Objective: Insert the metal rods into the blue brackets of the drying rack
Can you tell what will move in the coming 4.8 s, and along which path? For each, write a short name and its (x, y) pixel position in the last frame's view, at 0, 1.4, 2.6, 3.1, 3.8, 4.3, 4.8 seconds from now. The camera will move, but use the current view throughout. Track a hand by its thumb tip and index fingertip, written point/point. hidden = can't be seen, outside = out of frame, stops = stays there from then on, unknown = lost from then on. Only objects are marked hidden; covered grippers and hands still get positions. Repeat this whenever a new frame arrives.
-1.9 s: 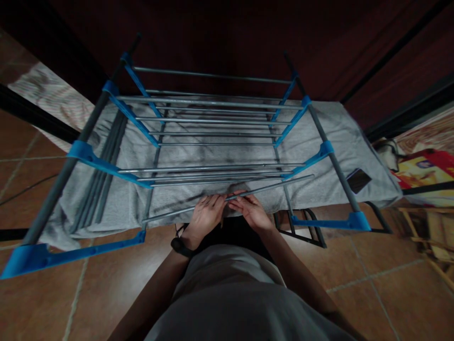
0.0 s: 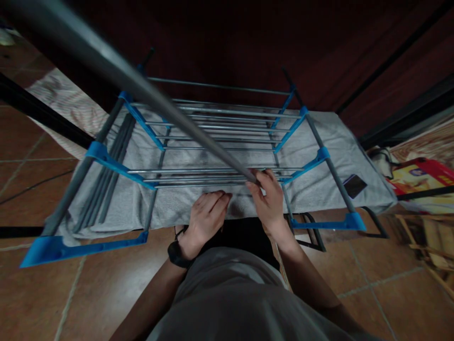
silver metal rod: (202, 137) (222, 202) (226, 197) stops
left hand: (225, 205)/(233, 198) (188, 206)/(193, 203) (162, 205)/(165, 199) (159, 205)/(159, 201) (159, 202)/(161, 200) (157, 202)/(161, 199) (160, 197)/(164, 201)
right hand: (248, 184)/(242, 174) (262, 202)/(256, 200) (292, 194)/(293, 190) (287, 194)/(290, 197) stops

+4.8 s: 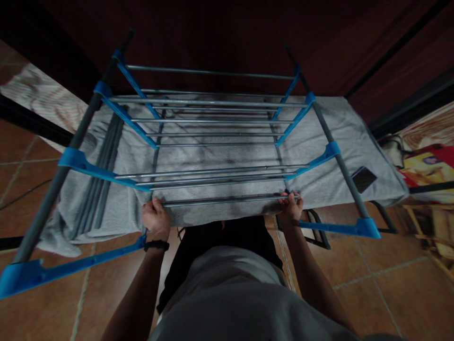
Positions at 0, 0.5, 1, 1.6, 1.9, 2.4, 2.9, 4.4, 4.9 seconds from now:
silver metal rod: (226, 200) (226, 201) (227, 201) (228, 201) (227, 201) (227, 202) (227, 203) (233, 194) (232, 191)
right hand: (291, 193)/(295, 194) (291, 192)/(294, 195) (291, 195)/(296, 192) (290, 193)/(295, 193) (290, 193)/(295, 193) (289, 195)/(295, 194) (288, 196)/(294, 195) (306, 172)/(302, 171) (302, 165)/(298, 166)

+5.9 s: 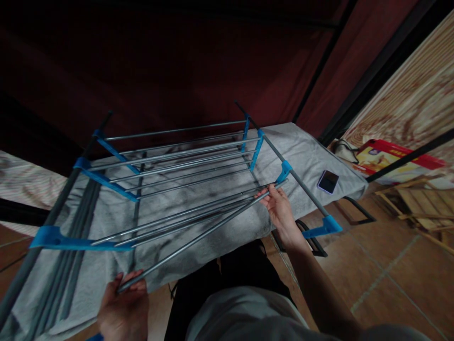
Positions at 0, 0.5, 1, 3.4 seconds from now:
silver metal rod: (215, 227) (217, 232) (212, 244) (227, 237)
left hand: (125, 274)/(122, 278) (102, 273)/(111, 273) (134, 253)/(145, 273) (183, 267)/(176, 270)
right hand: (271, 185)/(270, 189) (278, 200)/(279, 199) (278, 208)/(281, 206) (294, 199)/(291, 201)

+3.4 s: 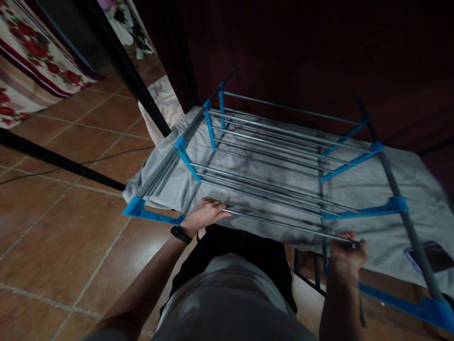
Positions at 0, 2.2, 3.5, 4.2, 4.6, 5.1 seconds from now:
silver metal rod: (268, 221) (265, 212) (261, 210) stops
left hand: (231, 217)/(224, 215) (210, 198)/(211, 195) (213, 201)/(211, 199) stops
right hand: (362, 238)/(357, 239) (327, 228)/(336, 230) (317, 222)/(315, 228) stops

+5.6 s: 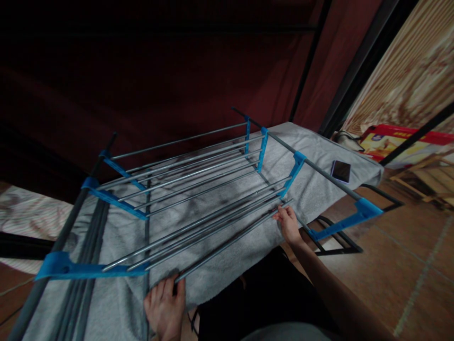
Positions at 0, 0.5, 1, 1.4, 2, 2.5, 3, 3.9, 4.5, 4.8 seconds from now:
left hand: (180, 280)/(176, 277) (180, 281)/(177, 277) (179, 279)/(177, 278) (179, 280)/(177, 279) (179, 280)/(177, 278) (179, 281)/(176, 276) (178, 280)/(176, 277) (188, 281)/(189, 269) (190, 279)/(190, 267) unknown
right hand: (279, 207)/(282, 213) (279, 207)/(283, 213) (280, 208)/(281, 211) (280, 208)/(281, 209) (279, 207)/(282, 212) (280, 206)/(284, 212) (281, 207)/(284, 212) (266, 215)/(267, 214) (267, 217)/(266, 214) (268, 218)/(267, 213)

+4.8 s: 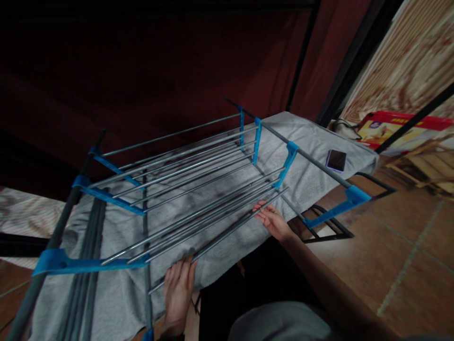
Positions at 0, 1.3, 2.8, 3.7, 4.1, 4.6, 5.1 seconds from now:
silver metal rod: (232, 229) (236, 234) (232, 234) (227, 241) (231, 238) stops
right hand: (262, 209)/(262, 205) (257, 222)/(256, 218) (262, 212)/(260, 209) (263, 211)/(269, 215) (265, 210)/(272, 214) (266, 210)/(268, 210) (267, 209)/(270, 209)

